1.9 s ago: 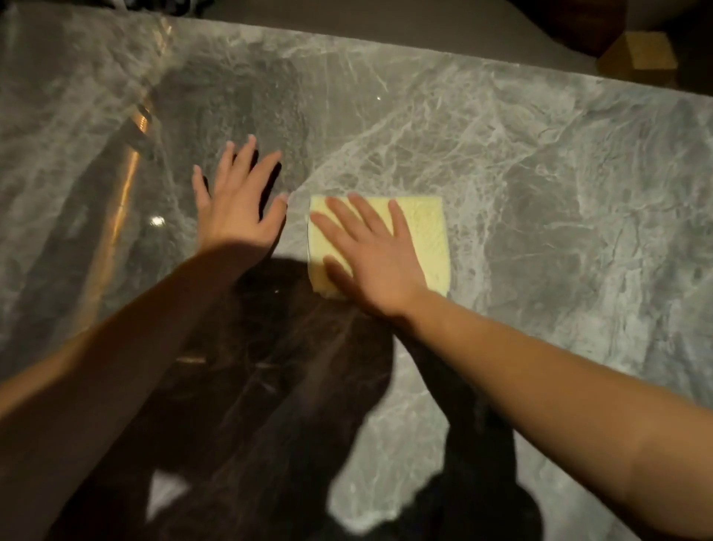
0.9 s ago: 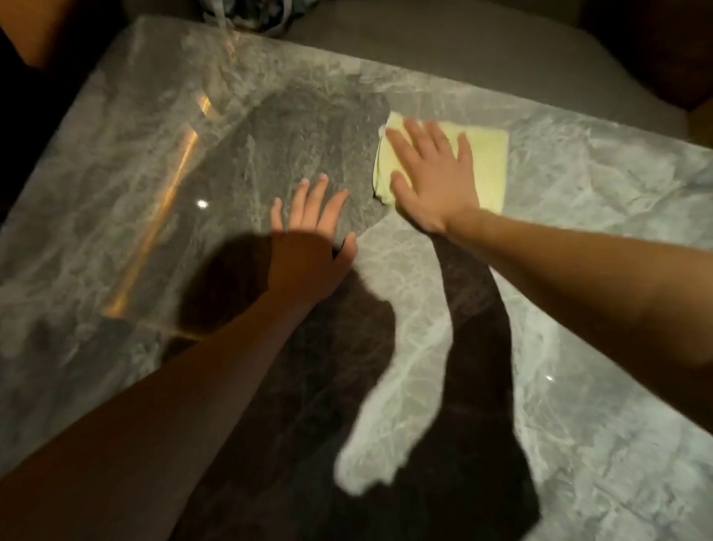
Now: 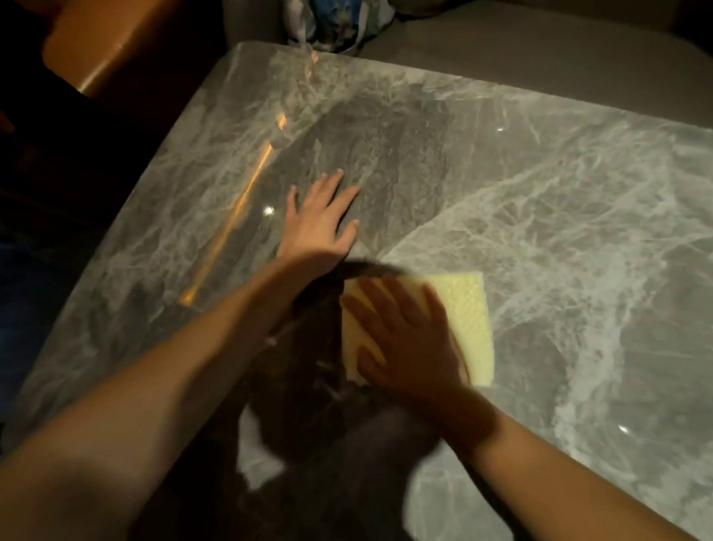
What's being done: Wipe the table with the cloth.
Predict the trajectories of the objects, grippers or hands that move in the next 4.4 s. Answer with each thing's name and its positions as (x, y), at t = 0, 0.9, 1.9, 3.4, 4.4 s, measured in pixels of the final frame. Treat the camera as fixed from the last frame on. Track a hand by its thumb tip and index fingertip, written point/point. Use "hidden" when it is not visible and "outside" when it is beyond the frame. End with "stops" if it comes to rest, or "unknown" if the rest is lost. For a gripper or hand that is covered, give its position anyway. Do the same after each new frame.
yellow folded cloth: (417, 329) (370, 137) (395, 343) outside outside
left hand: (355, 219)/(355, 182) (303, 214)/(292, 179) (446, 339)/(413, 295) outside/(461, 523) outside
right hand: (361, 353)/(352, 299) (315, 143)/(315, 110) (486, 327)/(489, 286) (545, 438)/(522, 382) outside/(664, 473)

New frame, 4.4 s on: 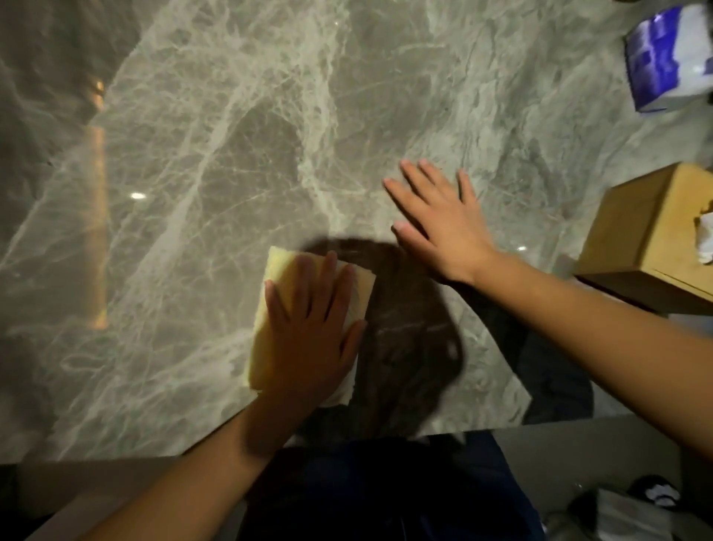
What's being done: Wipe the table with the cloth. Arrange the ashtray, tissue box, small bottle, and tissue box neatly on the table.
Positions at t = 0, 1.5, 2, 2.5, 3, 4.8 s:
yellow folded cloth: (309, 327) (479, 97) (414, 81) (424, 59) (434, 74) (434, 74)
left hand: (356, 319)/(341, 268) (538, 66)/(522, 20) (456, 44)/(439, 2) (467, 69)/(454, 29) outside outside
right hand: (396, 222)/(388, 180) (541, 161)/(549, 130) (456, 126)/(473, 76) (481, 82)/(497, 18) outside outside

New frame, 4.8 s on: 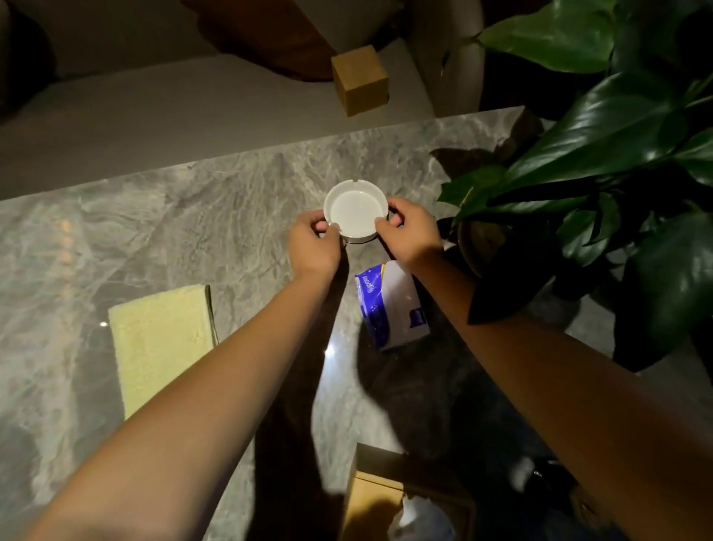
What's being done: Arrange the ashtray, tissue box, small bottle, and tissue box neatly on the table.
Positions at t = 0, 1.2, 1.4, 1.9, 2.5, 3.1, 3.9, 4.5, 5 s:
white round ashtray: (355, 210) (387, 210) stops
blue and white tissue pack: (391, 305) (400, 305) (421, 306) (414, 295) (402, 282) (402, 274) stops
small dark bottle with gold cap: (563, 491) (563, 491) (563, 491) (563, 491) (563, 491) (563, 491) (543, 491) (591, 482) (582, 455)
left hand: (331, 228)/(330, 219) (383, 322)/(381, 299) (407, 332)/(397, 297) (402, 320)/(394, 284) (390, 308)/(379, 280) (474, 402)/(462, 378) (546, 487)/(532, 486) (588, 476)/(581, 484) (590, 458)/(580, 460)
right hand: (380, 220)/(379, 211) (430, 309)/(431, 305) (453, 310)/(450, 296) (442, 296)/(445, 291) (433, 294)/(438, 289) (538, 401)/(526, 399) (574, 489)/(557, 503) (618, 472)/(600, 496) (607, 439)/(573, 433)

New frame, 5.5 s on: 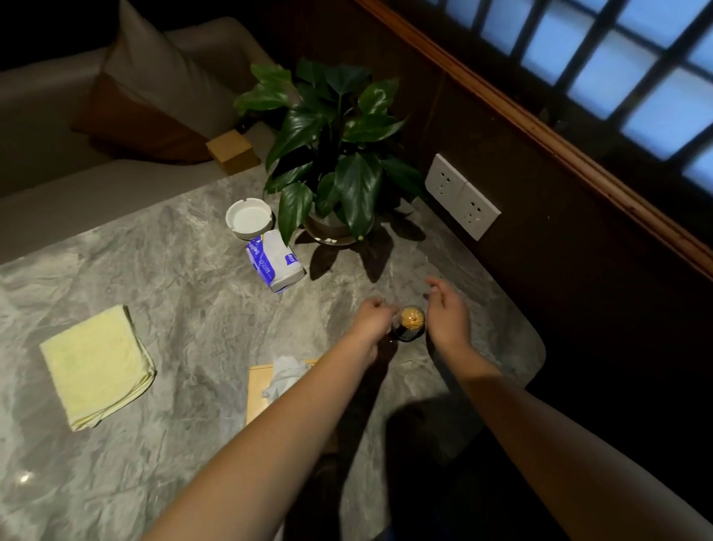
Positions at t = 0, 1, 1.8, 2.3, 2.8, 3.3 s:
wooden tissue box: (275, 390) (290, 409) (317, 316) (315, 309) stops
left hand: (397, 308)/(387, 302) (287, 401)/(272, 396) (310, 290)/(317, 282) (306, 279)/(315, 275) (307, 276)/(314, 272) (284, 290)/(293, 275)
right hand: (433, 289)/(422, 276) (288, 399)/(304, 380) (319, 322)/(329, 321) (325, 321)/(331, 319) (330, 315)/(340, 311) (324, 340)/(327, 331)

